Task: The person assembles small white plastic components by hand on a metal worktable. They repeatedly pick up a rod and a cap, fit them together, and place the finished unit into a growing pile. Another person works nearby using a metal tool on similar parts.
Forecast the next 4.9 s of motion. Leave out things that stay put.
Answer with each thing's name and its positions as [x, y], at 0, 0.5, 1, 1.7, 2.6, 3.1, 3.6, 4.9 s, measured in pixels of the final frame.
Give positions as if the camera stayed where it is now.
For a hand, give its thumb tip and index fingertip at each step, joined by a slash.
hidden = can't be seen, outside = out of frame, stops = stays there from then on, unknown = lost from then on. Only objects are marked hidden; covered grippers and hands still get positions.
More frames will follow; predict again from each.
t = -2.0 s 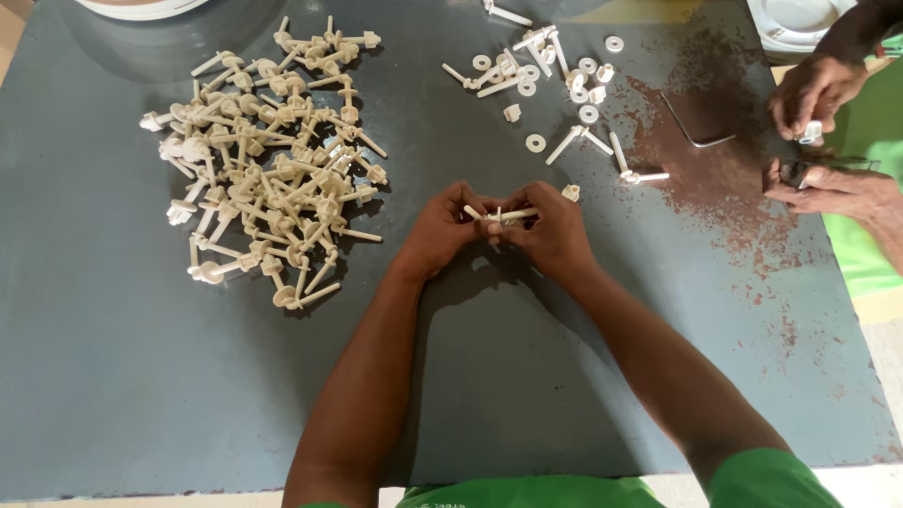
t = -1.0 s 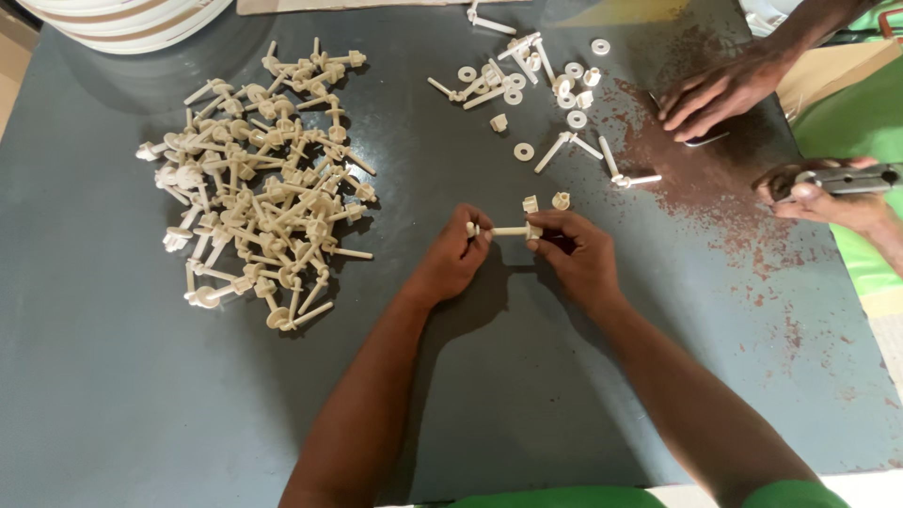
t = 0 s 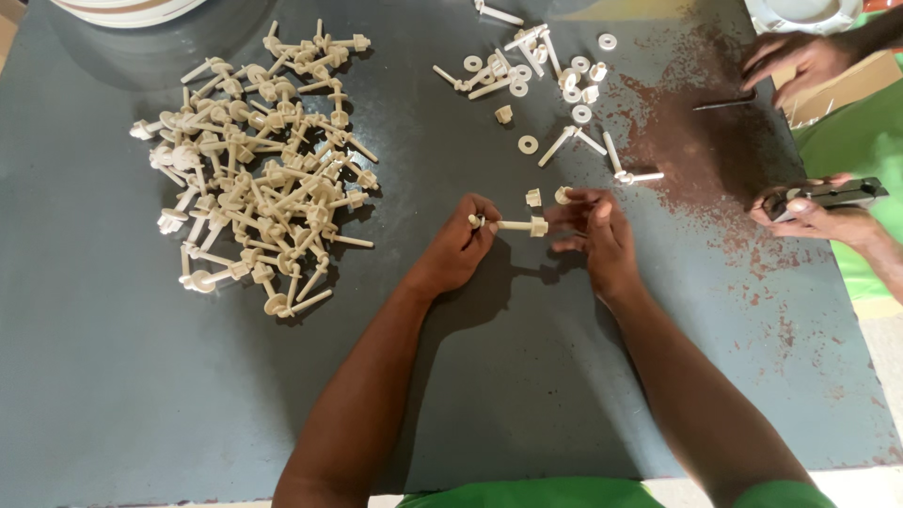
white L-shaped plastic rod: [502, 224] [492, 222] [523, 247] [482, 218] [483, 218] [385, 171] hidden hidden
white plastic cap nut: [538, 226] [525, 225] [550, 275] [517, 229] [517, 228] [417, 183] hidden hidden
white L-shaped plastic rod: [571, 133] [571, 133] [571, 133] [571, 133] [571, 133] [571, 133] [571, 133] [461, 175]
white plastic cap nut: [504, 114] [504, 114] [504, 114] [504, 114] [504, 114] [504, 114] [504, 114] [534, 118]
left hand: [493, 225]/[493, 221] [488, 222]/[488, 218] [526, 242]/[526, 237] [482, 210]/[478, 205] [484, 210]/[479, 205] [380, 167]/[363, 143] [302, 111]/[261, 104] [455, 178]/[458, 168]
right hand: [613, 210]/[571, 203] [613, 203]/[579, 218] [585, 221]/[561, 237] [542, 292]/[515, 287] [549, 253]/[541, 217] [535, 262]/[524, 242] [594, 176]/[590, 148] [523, 130]/[530, 121]

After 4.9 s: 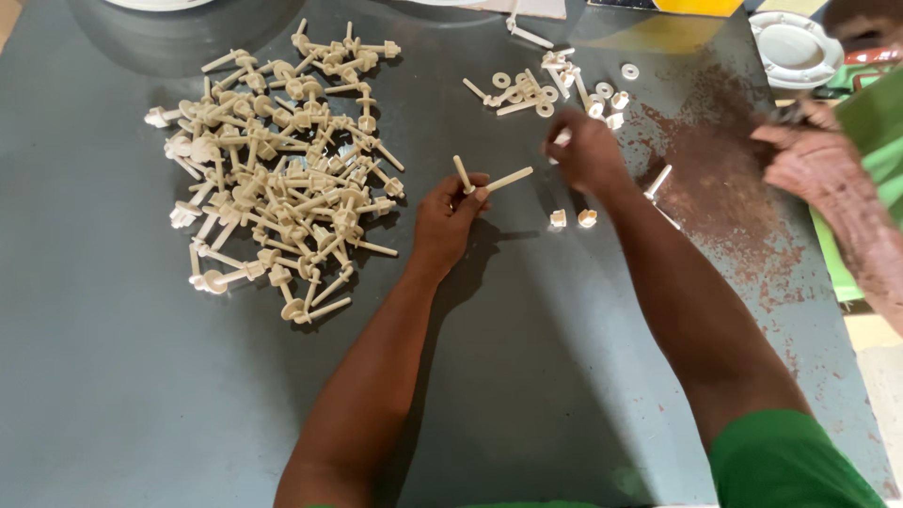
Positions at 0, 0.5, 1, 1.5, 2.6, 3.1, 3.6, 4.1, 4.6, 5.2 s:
white L-shaped plastic rod: [480, 188] [480, 187] [486, 191] [491, 198] [523, 235] [544, 250] [542, 256] [535, 248] [529, 247] [521, 243]
white plastic washer: [553, 164] [553, 164] [548, 199] [545, 192] hidden hidden hidden hidden hidden hidden
white plastic cap nut: [562, 137] [577, 171] [583, 193] [583, 191] [589, 259] [615, 261] [608, 262] [600, 253] [592, 252] [581, 249]
left hand: [482, 191]/[484, 181] [485, 190]/[486, 181] [486, 195]/[487, 182] [488, 199]/[492, 188] [538, 242]/[532, 229] [560, 251]/[554, 251] [558, 247]/[549, 251] [547, 232]/[544, 245] [542, 230]/[540, 242] [533, 225]/[532, 236]
right hand: [547, 147]/[555, 139] [571, 180]/[564, 177] [551, 209]/[557, 194] [546, 207]/[551, 189] [580, 264]/[581, 246] [610, 274]/[618, 258] [602, 280]/[605, 258] [644, 272]/[649, 257] [618, 288]/[630, 280] [607, 304]/[622, 282]

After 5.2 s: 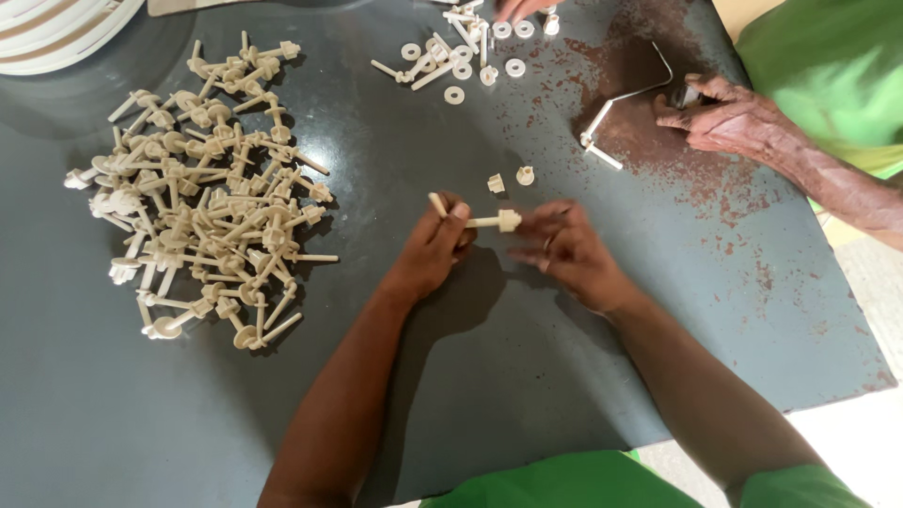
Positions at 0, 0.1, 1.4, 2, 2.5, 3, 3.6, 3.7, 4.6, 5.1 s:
white L-shaped plastic rod: [466, 222] [450, 212] [475, 224] [319, 166] hidden hidden hidden hidden hidden hidden
white plastic cap nut: [508, 220] [489, 205] [514, 223] [312, 137] hidden hidden hidden hidden hidden hidden
white L-shaped plastic rod: hidden hidden hidden hidden [461, 63] [461, 63] [412, 176] [410, 175] [422, 187] [421, 188]
white plastic washer: hidden hidden hidden hidden [464, 92] [464, 92] hidden hidden [462, 163] hidden
left hand: [459, 205]/[462, 216] [443, 196]/[447, 210] [473, 211]/[472, 223] [322, 169]/[323, 161] [410, 170]/[417, 178] [400, 170]/[409, 175] [405, 174]/[407, 158] [407, 173]/[408, 158] [415, 185]/[416, 177] [428, 186]/[433, 170]
right hand: [550, 268]/[557, 244] [553, 310]/[539, 296] [551, 297]/[532, 304] [544, 271]/[524, 275] [522, 207]/[514, 194] [475, 88]/[477, 79] [491, 126]/[468, 106] [489, 117]/[473, 106] [463, 167]/[457, 147] [431, 197]/[432, 178]

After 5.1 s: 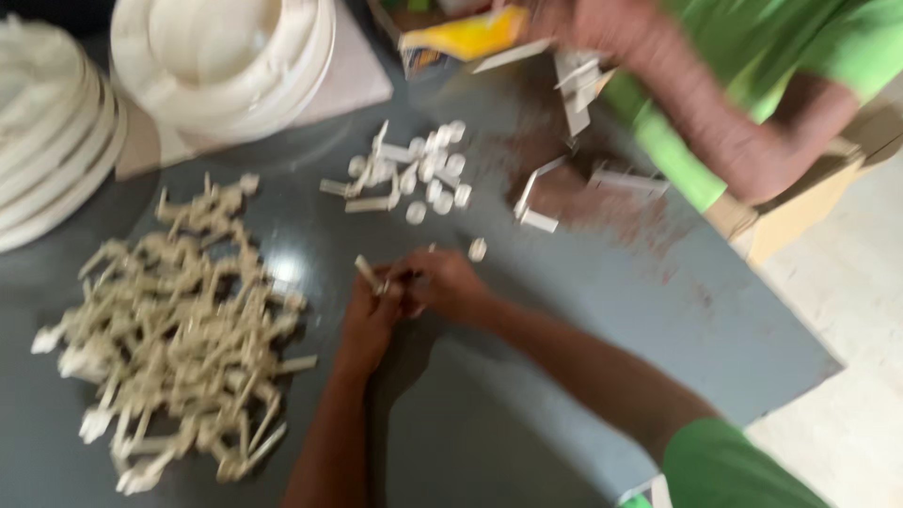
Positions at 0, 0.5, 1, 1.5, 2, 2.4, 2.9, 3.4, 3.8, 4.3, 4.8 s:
white L-shaped plastic rod: [384, 286] [388, 291] [408, 291] [411, 291] [413, 288] [400, 289] [382, 290] [358, 288] [398, 291] [372, 325] [423, 296]
white plastic cap nut: [477, 250] [469, 261] [450, 286] [456, 285] [453, 282] [441, 281] [416, 280] [390, 278] [423, 306] [402, 335] [456, 296]
left hand: [391, 285]/[393, 268] [388, 287]/[384, 287] [404, 291]/[397, 290] [416, 288]/[401, 285] [412, 288]/[399, 286] [404, 285]/[394, 283] [388, 287]/[379, 286] [371, 279]/[369, 285] [400, 274]/[398, 275] [388, 303]/[390, 308] [426, 292]/[416, 291]
right hand: [395, 294]/[393, 277] [472, 270]/[469, 256] [452, 299]/[449, 282] [456, 296]/[452, 278] [472, 276]/[472, 313] [485, 288]/[482, 322] [480, 286]/[483, 321] [458, 299]/[455, 320] [476, 332]/[458, 342] [455, 345]/[437, 346] [454, 300]/[449, 300]

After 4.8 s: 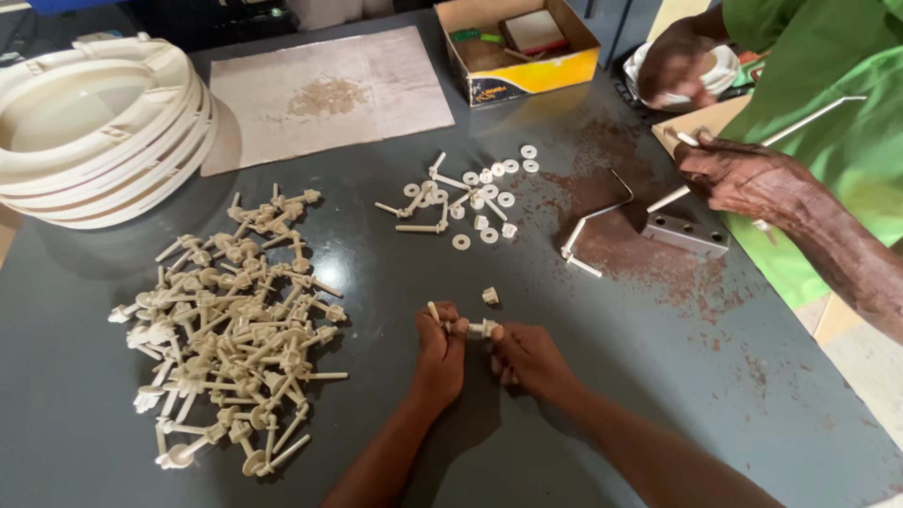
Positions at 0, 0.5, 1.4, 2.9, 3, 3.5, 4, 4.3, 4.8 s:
white L-shaped plastic rod: [567, 254] [567, 254] [567, 254] [594, 303] [588, 324] [548, 383] [543, 391] [541, 384] [551, 377]
white plastic cap nut: [508, 230] [508, 230] [508, 230] hidden hidden [625, 344] [614, 356] [606, 366] [596, 358]
left hand: [461, 324]/[451, 321] [467, 334]/[457, 328] [318, 270]/[278, 266] [535, 293]/[538, 281] [534, 315]/[544, 312] [525, 347]/[534, 373] [523, 343]/[526, 353] [542, 352]/[544, 363] [517, 341]/[554, 350]
right hand: [488, 335]/[483, 333] [493, 321]/[491, 354] [503, 246]/[498, 220] [578, 312]/[582, 304] [575, 334]/[576, 328] [598, 326]/[587, 314] [568, 373]/[530, 328] [587, 356]/[583, 295] [543, 386]/[553, 318]

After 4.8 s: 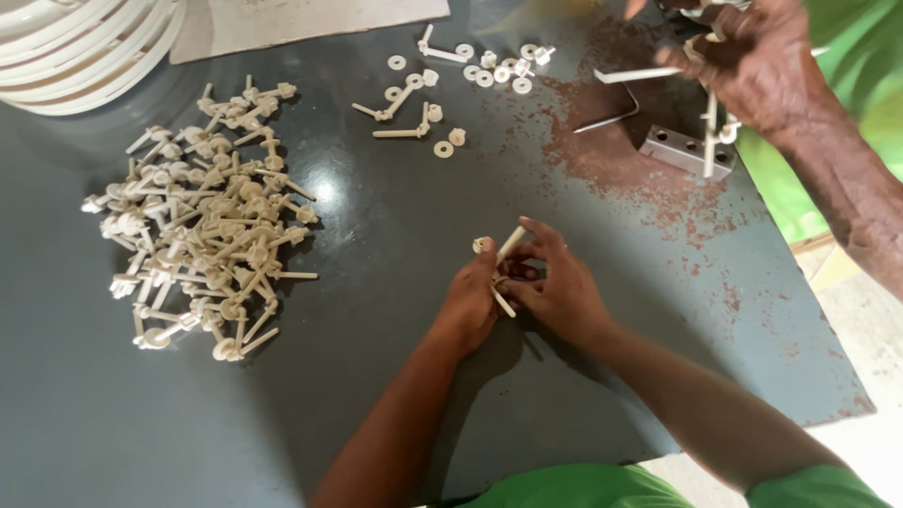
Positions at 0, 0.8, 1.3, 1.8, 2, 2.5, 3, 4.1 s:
white plastic cap nut: [548, 242] [537, 240] [535, 253] [545, 261] [544, 261] [530, 255] [530, 260] [527, 273]
left hand: [485, 242]/[524, 254] [499, 259]/[490, 281] [504, 264]/[496, 282] [508, 268]/[497, 286] [508, 268]/[497, 285] [497, 263]/[489, 281] stops
right hand: [506, 286]/[524, 221] [542, 257]/[535, 235] [542, 260]/[535, 245] [549, 259]/[534, 253] [544, 264]/[533, 242] [622, 226]/[586, 286] [617, 230]/[568, 237] [530, 274]/[520, 268]

